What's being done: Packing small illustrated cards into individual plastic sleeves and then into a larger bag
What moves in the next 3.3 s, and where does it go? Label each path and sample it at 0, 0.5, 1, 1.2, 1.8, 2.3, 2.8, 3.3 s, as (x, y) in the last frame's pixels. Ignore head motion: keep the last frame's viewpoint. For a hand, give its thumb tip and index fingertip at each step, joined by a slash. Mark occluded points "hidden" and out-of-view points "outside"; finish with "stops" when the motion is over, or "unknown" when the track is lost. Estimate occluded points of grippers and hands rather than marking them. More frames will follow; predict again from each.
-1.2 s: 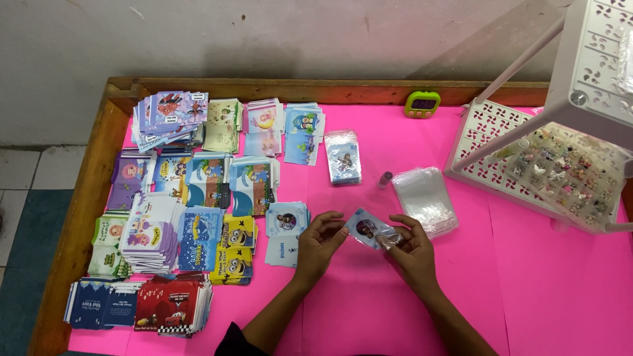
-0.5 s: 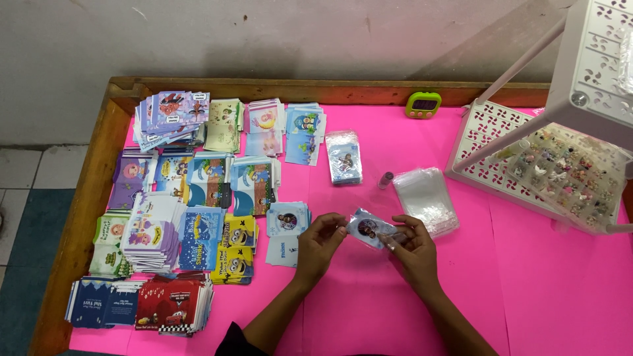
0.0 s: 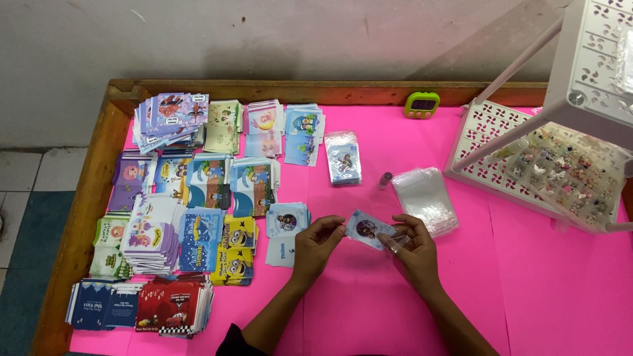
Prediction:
light blue illustrated card in clear plastic sleeve: (368, 229) (368, 231) (374, 222) (373, 226) (372, 225) (355, 202) (348, 156) (349, 157)
left hand: (345, 229)/(344, 219) (347, 230)/(347, 221) (365, 243)/(360, 236) (357, 234)/(356, 223) (358, 240)/(357, 232) (344, 223)/(337, 210) (335, 174)/(329, 164) (340, 172)/(334, 164)
right hand: (382, 240)/(397, 217) (379, 240)/(393, 219) (381, 240)/(380, 234) (379, 240)/(379, 237) (383, 236)/(382, 231) (390, 233)/(389, 223) (390, 235)/(386, 226) (387, 236)/(383, 228)

